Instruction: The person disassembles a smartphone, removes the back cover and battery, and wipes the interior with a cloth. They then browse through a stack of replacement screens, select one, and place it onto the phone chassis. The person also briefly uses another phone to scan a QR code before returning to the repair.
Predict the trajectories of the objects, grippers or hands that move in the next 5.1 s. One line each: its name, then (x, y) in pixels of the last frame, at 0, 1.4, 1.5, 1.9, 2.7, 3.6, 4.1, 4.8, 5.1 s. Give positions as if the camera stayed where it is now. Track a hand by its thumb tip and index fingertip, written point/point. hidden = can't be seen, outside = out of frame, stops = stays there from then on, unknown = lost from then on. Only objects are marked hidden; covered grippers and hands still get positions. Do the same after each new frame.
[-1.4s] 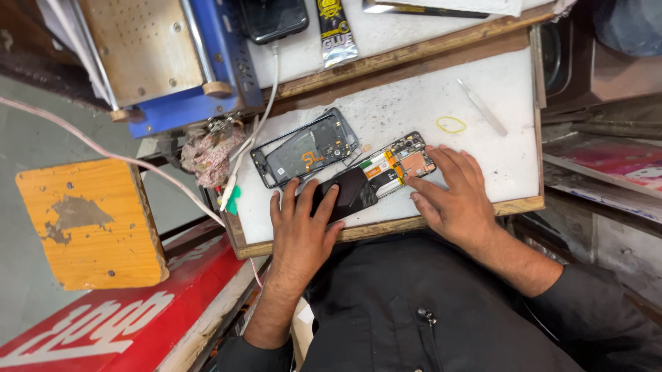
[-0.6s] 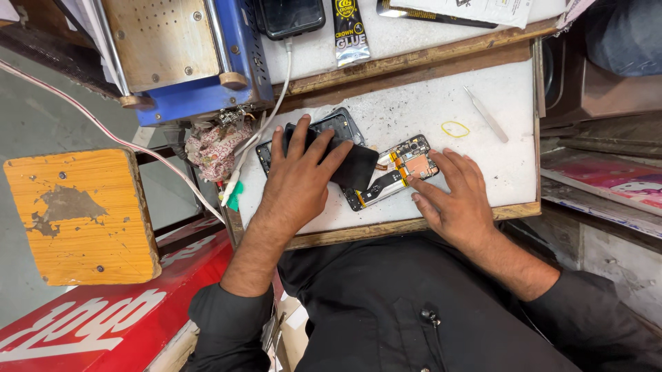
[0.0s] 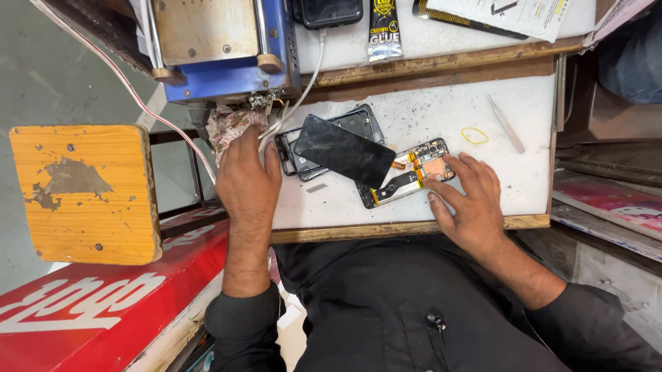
white toothbrush: (263, 137) (452, 69) stops
white charging cable: (300, 101) (300, 101) (300, 101) (298, 113) (325, 104) (255, 217) (257, 215) (335, 198) (335, 198)
left hand: (270, 144)/(256, 124) (414, 78)/(419, 61) (359, 63)/(354, 56) (344, 15)/(333, 8) (329, 116)/(310, 111) (351, 200)/(349, 189) (347, 202)/(351, 191) outside outside
right hand: (432, 197)/(428, 180) (436, 197)/(431, 178) (436, 196)/(431, 177) (435, 197)/(431, 177) (435, 197)/(430, 177) (432, 206)/(428, 180) (429, 209)/(427, 180) (443, 194)/(445, 168) (463, 188)/(467, 165)

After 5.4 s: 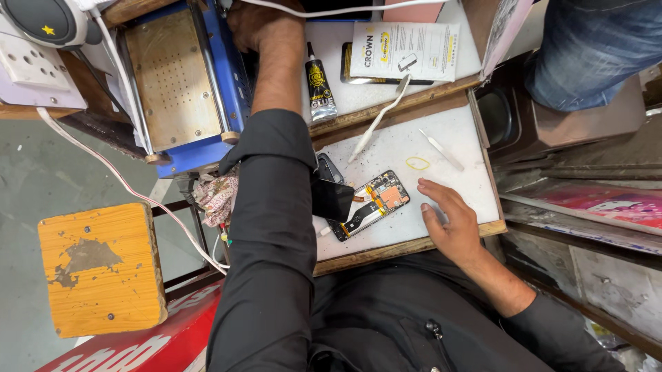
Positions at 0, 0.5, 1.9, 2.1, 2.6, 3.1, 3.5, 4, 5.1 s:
white charging cable: (322, 232) (322, 232) (249, 265) (255, 262) (249, 267) stops
working smartphone in black case: hidden (363, 171) (498, 144) (506, 135) (485, 120) (488, 124) stops
left hand: (290, 1)/(242, 5) (385, 190)/(350, 175) (329, 238)/(325, 228) (330, 236)/(325, 227) (325, 241)/(322, 232) stops
right hand: (425, 207)/(422, 188) (429, 194)/(394, 182) (528, 158)/(487, 129) (487, 186)/(498, 126) (500, 132)/(487, 111) (516, 97)/(507, 100) (496, 85)/(500, 91) (502, 70)/(498, 88) (503, 111)/(504, 86)

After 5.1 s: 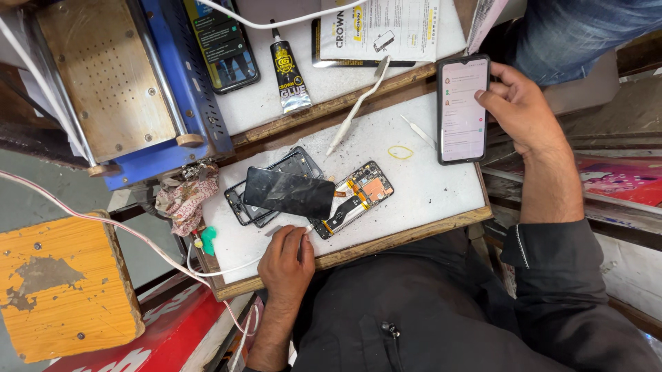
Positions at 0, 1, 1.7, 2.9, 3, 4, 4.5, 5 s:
black phone display panel: (290, 193) (290, 193) (290, 193) (290, 193) (290, 193) (296, 207) (294, 220) (288, 220)
white charging cable: (224, 272) (225, 269) (217, 275) (207, 280) (207, 280) (195, 290) stops
working smartphone in black case: (463, 110) (467, 110) (466, 107) (221, 52) (244, 61) stops
left hand: (304, 236)/(301, 229) (305, 235)/(302, 228) (307, 237)/(301, 229) (306, 239)/(299, 229) (306, 239)/(298, 228) (281, 219)/(297, 188) (295, 241)/(291, 201) (293, 241)/(286, 196)
right hand: (479, 93)/(479, 66) (468, 111)/(502, 63) (441, 137)/(479, 101) (208, 66)/(208, 45) (231, 101)/(223, 78) (359, 188)/(361, 160) (354, 194)/(361, 164) (359, 185)/(357, 164)

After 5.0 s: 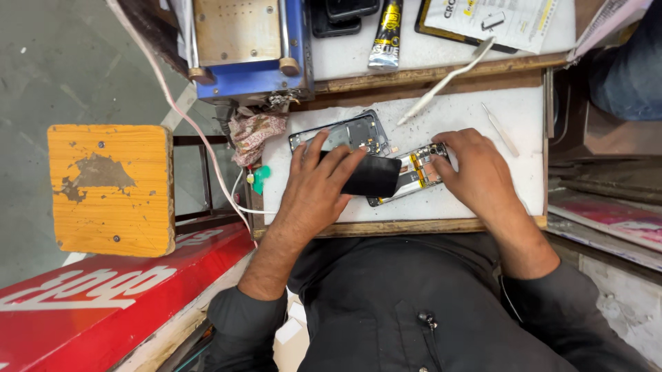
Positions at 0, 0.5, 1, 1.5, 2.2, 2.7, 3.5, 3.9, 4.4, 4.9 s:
black phone display panel: (354, 173) (378, 143) (372, 151) (355, 152) stops
white charging cable: (257, 212) (257, 212) (257, 212) (257, 212) (268, 208) stops
left hand: (349, 196)/(364, 146) (352, 157)/(334, 105) (344, 149)/(336, 125) (324, 158)/(311, 135) (361, 199)/(359, 185) (361, 197)/(363, 186) (359, 197)/(364, 186) (361, 199)/(363, 187) (361, 198)/(362, 186) (365, 204)/(361, 186)
right hand: (430, 159)/(435, 137) (408, 161)/(402, 149) (453, 141)/(440, 135) (471, 133)/(448, 128) (457, 153)/(454, 131) (446, 199)/(441, 163) (476, 145)/(447, 135) (466, 162)/(447, 143) (438, 204)/(434, 185) (434, 201)/(434, 169)

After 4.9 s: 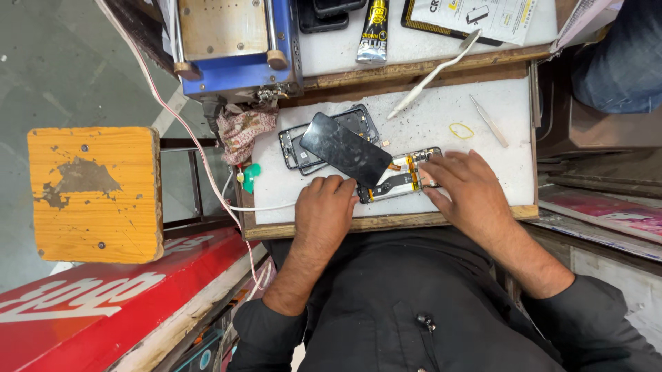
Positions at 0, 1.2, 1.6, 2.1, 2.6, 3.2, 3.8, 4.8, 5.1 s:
black phone display panel: (346, 150) (346, 150) (346, 150) (349, 154) (357, 172) (376, 197) (374, 197) (364, 201) (356, 195)
opened phone chassis with circuit board: (400, 176) (408, 174) (408, 175) (403, 173) (414, 164) (404, 166) stops
left hand: (356, 201)/(352, 183) (355, 193)/(347, 183) (355, 194)/(349, 183) (326, 170)/(355, 139) (351, 196)/(363, 145) (384, 197)/(385, 191) (385, 195)/(384, 191) (373, 199)/(370, 194) (361, 194)/(362, 194)
right hand: (426, 195)/(424, 164) (442, 170)/(454, 121) (428, 176)/(427, 150) (420, 171)/(424, 143) (436, 174)/(433, 153) (398, 183)/(406, 172) (401, 183)/(406, 176) (402, 189)/(402, 180) (404, 184)/(407, 177)

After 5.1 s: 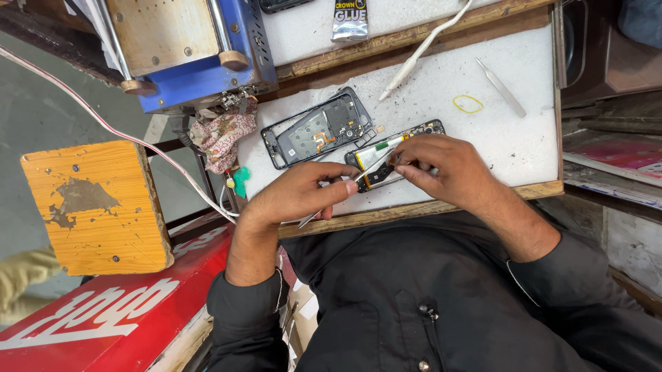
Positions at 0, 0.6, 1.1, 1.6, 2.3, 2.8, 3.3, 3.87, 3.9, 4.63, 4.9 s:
black phone display panel: (350, 186) (340, 177) (326, 165) (335, 166) (337, 163) (339, 163) (337, 159) (329, 150) stops
left hand: (350, 189)/(355, 185) (336, 208)/(338, 150) (322, 186)/(337, 145) (327, 191)/(345, 147) (328, 190)/(339, 139) (329, 188)/(339, 137) (329, 186)/(334, 131) (319, 178)/(325, 131) (319, 178)/(323, 132) (332, 188)/(338, 173) (342, 188)/(338, 173)
right hand: (399, 171)/(402, 163) (409, 164)/(405, 157) (397, 173)/(389, 141) (391, 174)/(379, 149) (396, 163)/(388, 156) (397, 157)/(387, 153) (403, 150)/(390, 148) (410, 151)/(404, 133) (412, 150)/(407, 133) (426, 188)/(418, 166) (420, 192)/(413, 168)

